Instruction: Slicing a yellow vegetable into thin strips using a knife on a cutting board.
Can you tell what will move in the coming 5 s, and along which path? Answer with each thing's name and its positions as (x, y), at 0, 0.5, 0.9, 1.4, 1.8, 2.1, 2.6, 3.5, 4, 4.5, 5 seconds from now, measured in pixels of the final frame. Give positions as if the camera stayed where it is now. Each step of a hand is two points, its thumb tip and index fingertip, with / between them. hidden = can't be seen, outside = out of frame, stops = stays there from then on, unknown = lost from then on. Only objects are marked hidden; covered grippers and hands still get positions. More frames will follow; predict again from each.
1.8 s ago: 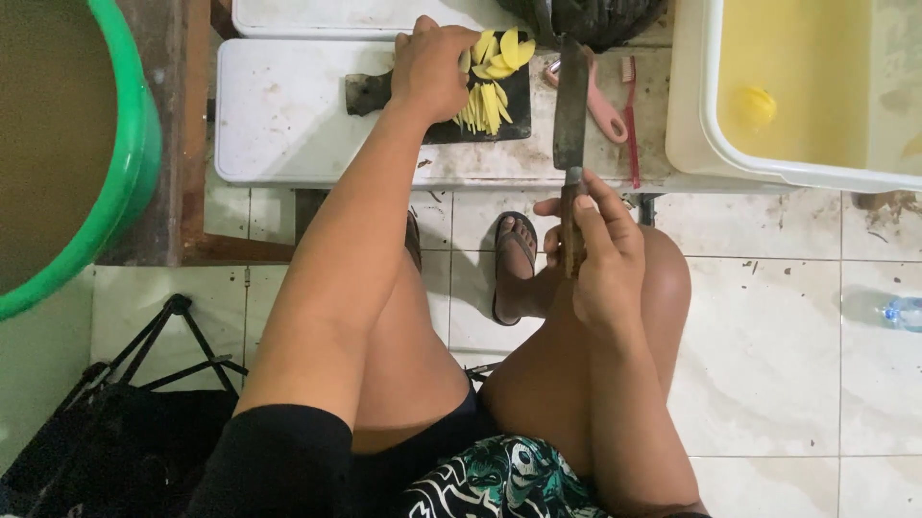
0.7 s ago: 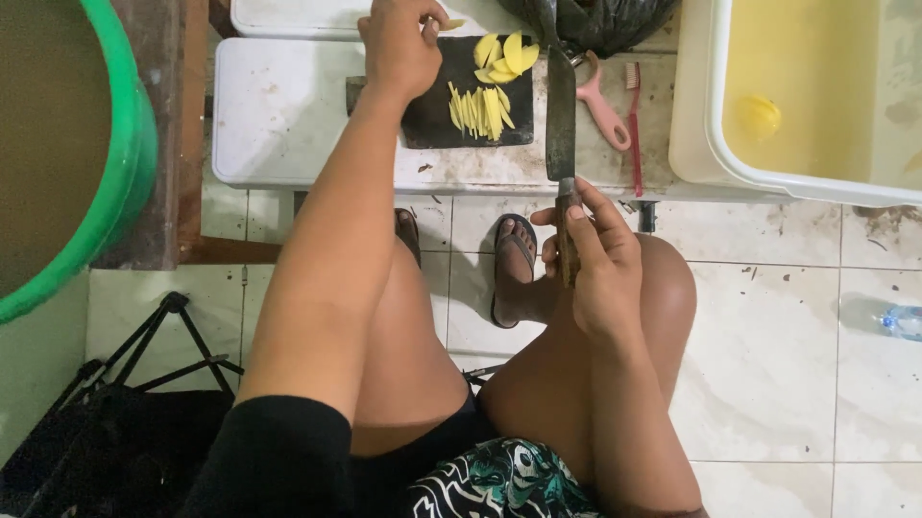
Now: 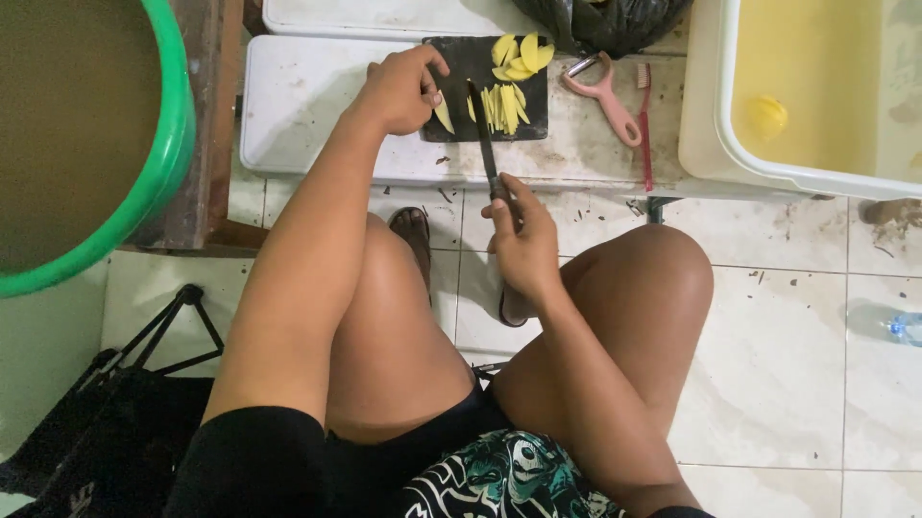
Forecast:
knife with wooden handle: (488, 158) (479, 158) (469, 155) (464, 148) (467, 157) (466, 151) stops
left hand: (429, 98)/(440, 81) (436, 100)/(434, 106) (433, 102)/(428, 108) stops
right hand: (497, 208)/(503, 178) (487, 204)/(492, 171) (477, 202)/(482, 168) (471, 192)/(476, 163) (475, 210)/(479, 180) (473, 196)/(480, 165) (470, 198)/(477, 167) (471, 206)/(479, 176) (472, 200)/(478, 168) (470, 201)/(475, 171) (465, 195)/(473, 167)

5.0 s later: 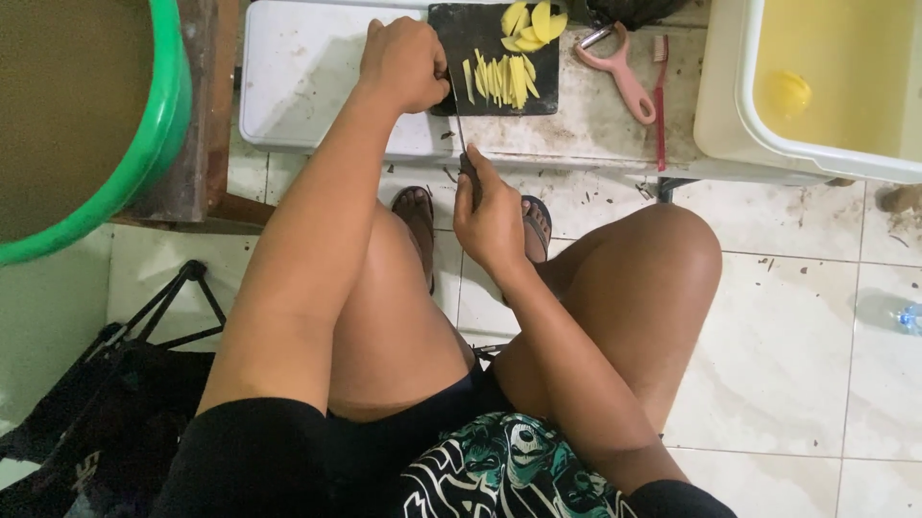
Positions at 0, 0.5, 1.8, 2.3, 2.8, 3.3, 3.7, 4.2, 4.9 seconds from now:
knife with wooden handle: (462, 137) (478, 145) (551, 145) (597, 157) (591, 156) (552, 165) (489, 146) (478, 140) (476, 143)
small yellow vegetable slice: (448, 83) (467, 76) hidden hidden hidden hidden hidden hidden hidden
yellow vegetable slice: hidden hidden hidden (544, 56) (510, 34) (450, 90) (456, 101) (461, 106) (462, 105)
left hand: (427, 80)/(425, 86) (430, 83)/(431, 85) (475, 50)/(477, 37) (531, 69)/(529, 61) (502, 33)/(504, 36) (438, 85)/(442, 63) (441, 97)/(448, 84) (434, 99)/(438, 111) (436, 97)/(436, 101)
right hand: (467, 182)/(475, 153) (488, 195)/(491, 166) (555, 193)/(562, 159) (613, 215)/(607, 176) (607, 214)/(602, 172) (565, 215)/(565, 177) (496, 204)/(502, 168) (487, 190)/(493, 160) (482, 192)/(487, 158)

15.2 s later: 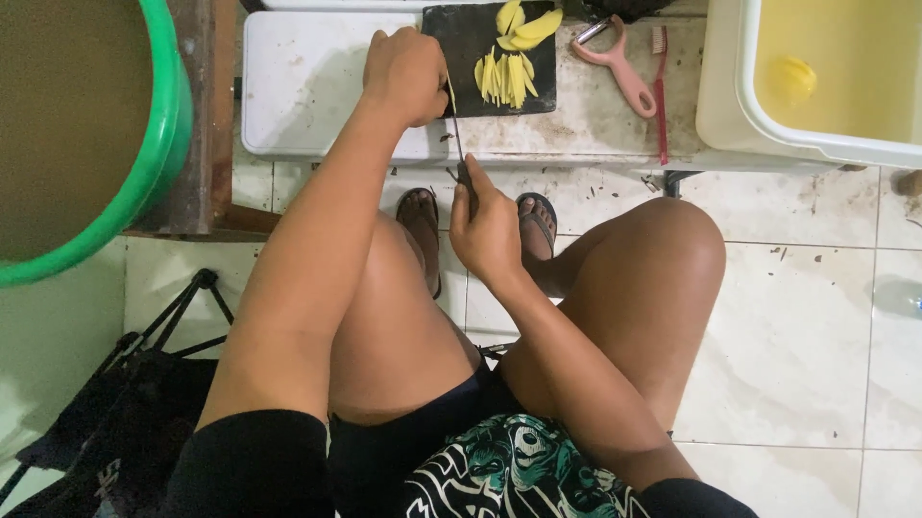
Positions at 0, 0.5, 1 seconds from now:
knife with wooden handle: (458, 142) (483, 154) (455, 146)
left hand: (422, 89)/(424, 99) (421, 82)/(429, 95) (405, 81)/(412, 77)
right hand: (464, 193)/(473, 161) (492, 210)/(497, 181) (468, 202)/(471, 170)

